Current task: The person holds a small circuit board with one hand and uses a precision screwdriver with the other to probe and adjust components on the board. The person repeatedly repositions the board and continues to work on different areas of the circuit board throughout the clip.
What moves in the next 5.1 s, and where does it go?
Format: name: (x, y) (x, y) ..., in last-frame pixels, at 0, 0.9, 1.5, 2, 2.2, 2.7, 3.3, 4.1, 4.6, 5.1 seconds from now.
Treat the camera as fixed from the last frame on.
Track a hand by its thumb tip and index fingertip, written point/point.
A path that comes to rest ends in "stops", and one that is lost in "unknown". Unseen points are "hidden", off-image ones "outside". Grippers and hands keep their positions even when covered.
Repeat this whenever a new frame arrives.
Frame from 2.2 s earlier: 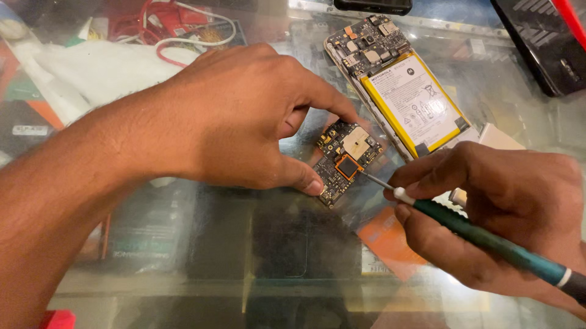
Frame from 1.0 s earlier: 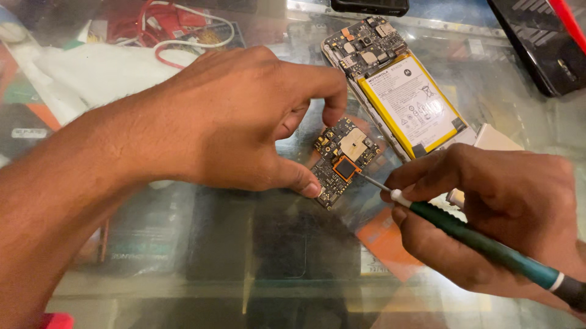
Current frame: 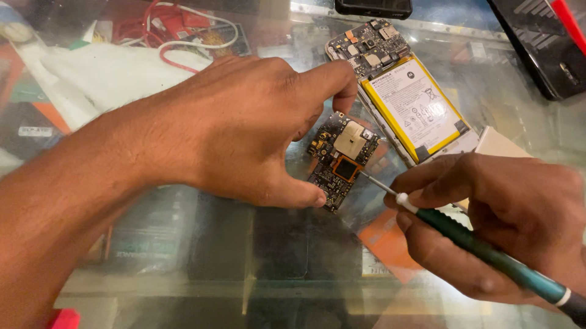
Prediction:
small circuit board: (341, 163) (344, 164) (342, 166) (343, 169) (344, 167) (340, 163) (340, 163) (338, 165) (347, 155) (337, 101)
green precision screwdriver: (473, 242) (474, 244) (471, 239) (469, 241) (472, 241) (476, 255) (463, 255) (471, 256) (494, 253) (511, 227)
left hand: (318, 199)/(345, 100) (315, 195)/(348, 106) (309, 199)/(359, 129) (311, 212)/(384, 133) (304, 202)/(363, 133) (311, 209)/(354, 121) (309, 209)/(344, 119) (306, 204)/(360, 126) (322, 186)/(354, 130) (330, 107)/(291, 119)
right hand: (418, 213)/(427, 198) (413, 213)/(426, 201) (410, 210)/(421, 197) (414, 210)/(425, 199) (415, 211)/(424, 199) (415, 221)/(427, 200) (396, 233)/(417, 215) (411, 231)/(423, 210) (435, 220)/(449, 192) (445, 183)/(447, 170)

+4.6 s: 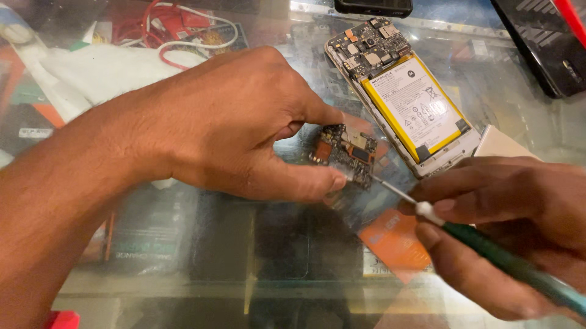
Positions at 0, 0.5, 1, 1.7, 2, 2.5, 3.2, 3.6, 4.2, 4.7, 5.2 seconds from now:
small circuit board: (346, 155) (336, 101) (341, 117) (343, 113) (338, 111) (332, 107) (335, 108) (334, 109) (338, 120) stops
green precision screwdriver: (494, 253) (512, 227) (497, 231) (487, 231) (486, 232) (482, 231) stops
left hand: (321, 186)/(354, 130) (328, 107)/(290, 119) (316, 115)/(287, 122) (322, 115)/(304, 122) (319, 109)/(300, 119) (312, 99)/(296, 117) (314, 102)/(301, 114) (312, 102)/(294, 113) (316, 116)/(305, 127) (326, 118)/(313, 125) (323, 119)/(298, 126)
right hand: (435, 221)/(449, 193) (445, 183)/(447, 169) (437, 208)/(453, 188) (428, 219)/(435, 194) (425, 222)/(434, 198) (420, 219)/(431, 195) (423, 224)/(428, 200) (420, 221)/(431, 198) (422, 219)/(432, 194) (416, 217)/(432, 196) (410, 208)/(427, 187)

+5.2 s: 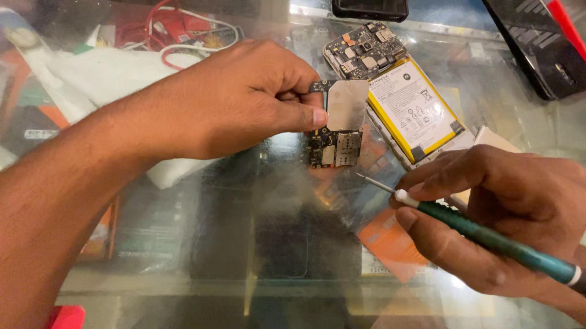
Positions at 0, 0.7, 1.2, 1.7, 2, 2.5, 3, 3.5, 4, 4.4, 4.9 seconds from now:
small circuit board: (338, 124) (335, 126) (335, 127) (335, 128) (337, 130) (336, 125) (337, 150) (342, 151) stops
green precision screwdriver: (472, 230) (468, 230) (467, 230) (449, 213) (451, 211) (473, 228) (485, 233) (477, 182) (477, 162) (442, 190) (436, 196)
left hand: (321, 121)/(297, 128) (320, 124)/(293, 130) (319, 125)/(302, 133) (314, 124)/(290, 134) (312, 125)/(285, 133) (308, 121)/(278, 130) (292, 151)/(308, 152) (318, 200)/(341, 116) (321, 199)/(327, 126) stops
right hand: (406, 207)/(423, 188) (408, 204)/(422, 184) (409, 207)/(426, 188) (393, 189)/(412, 171) (402, 189)/(417, 170) (401, 196)/(417, 174) (433, 219)/(445, 189) (428, 172)/(451, 149) (432, 160)/(444, 148) (399, 186)/(415, 164) (391, 187)/(408, 164)

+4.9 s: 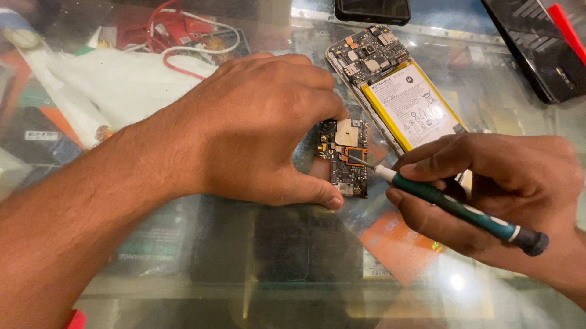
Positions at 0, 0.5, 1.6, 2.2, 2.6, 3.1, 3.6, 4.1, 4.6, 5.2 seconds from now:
small circuit board: (345, 156) (346, 156) (345, 156) (344, 153) (340, 144) stops
green precision screwdriver: (440, 198) (434, 187) (429, 199) (473, 192) (445, 182) (436, 182) (439, 182) (434, 183) (454, 187) (444, 186)
left hand: (327, 202)/(327, 127) (329, 203)/(327, 128) (328, 204)/(327, 128) (327, 204)/(319, 130) (329, 201)/(308, 118) (328, 199)/(303, 121) (325, 200)/(306, 121) (326, 198)/(306, 120) (330, 198)/(309, 117) (327, 198)/(298, 124)
right hand: (395, 189)/(412, 166) (401, 189)/(411, 162) (392, 194)/(401, 170) (431, 183)/(435, 157) (417, 187)/(423, 169) (411, 188)/(414, 170) (418, 191)/(418, 171) (415, 196)/(414, 170) (420, 186)/(426, 171) (411, 191)/(419, 176)

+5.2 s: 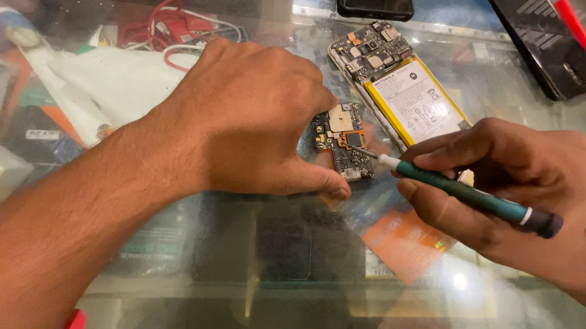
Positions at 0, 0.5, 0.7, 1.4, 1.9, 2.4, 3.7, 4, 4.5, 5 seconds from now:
green precision screwdriver: (448, 185) (442, 189) (442, 188) (466, 189) (458, 177) (461, 171) (478, 163) (491, 166) (473, 214) (477, 217)
left hand: (330, 197)/(300, 122) (329, 196)/(298, 123) (329, 196)/(300, 124) (330, 196)/(306, 120) (327, 195)/(316, 111) (328, 196)/(321, 108) (326, 195)/(317, 112) (317, 197)/(322, 107) (320, 185)/(319, 104) (321, 189)/(319, 104)
right hand: (414, 189)/(423, 174) (417, 197)/(420, 175) (418, 197)/(420, 175) (428, 191)/(440, 173) (427, 181)/(434, 165) (431, 168)/(441, 162) (453, 157)/(473, 127) (449, 147)/(448, 132) (418, 205)/(438, 184) (428, 209)/(442, 192)

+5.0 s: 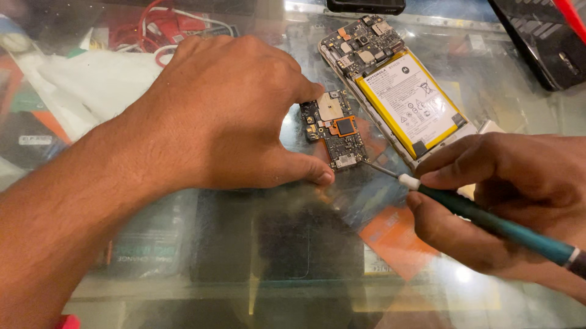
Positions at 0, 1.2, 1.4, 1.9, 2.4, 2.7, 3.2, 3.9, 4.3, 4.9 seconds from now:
small circuit board: (334, 130) (333, 125) (336, 112) stops
green precision screwdriver: (473, 212) (484, 179) (477, 186) (464, 193) (461, 191) (461, 195) (466, 189) (465, 188) (465, 188) (474, 171)
left hand: (316, 187)/(312, 101) (316, 174)/(317, 90) (320, 164)/(321, 69) (329, 163)/(319, 67) (326, 160)/(317, 69) (324, 164)/(318, 69) (317, 160)/(316, 74) (321, 167)/(320, 71) (313, 151)/(347, 59) (313, 146)/(328, 72)
right hand: (424, 204)/(438, 188) (426, 170)/(423, 146) (427, 184)/(426, 169) (406, 185)/(413, 171) (402, 179)/(412, 164) (403, 178)/(412, 165) (404, 173)/(417, 166) (409, 172)/(418, 167) (406, 177)/(418, 167) (406, 163)/(418, 151)

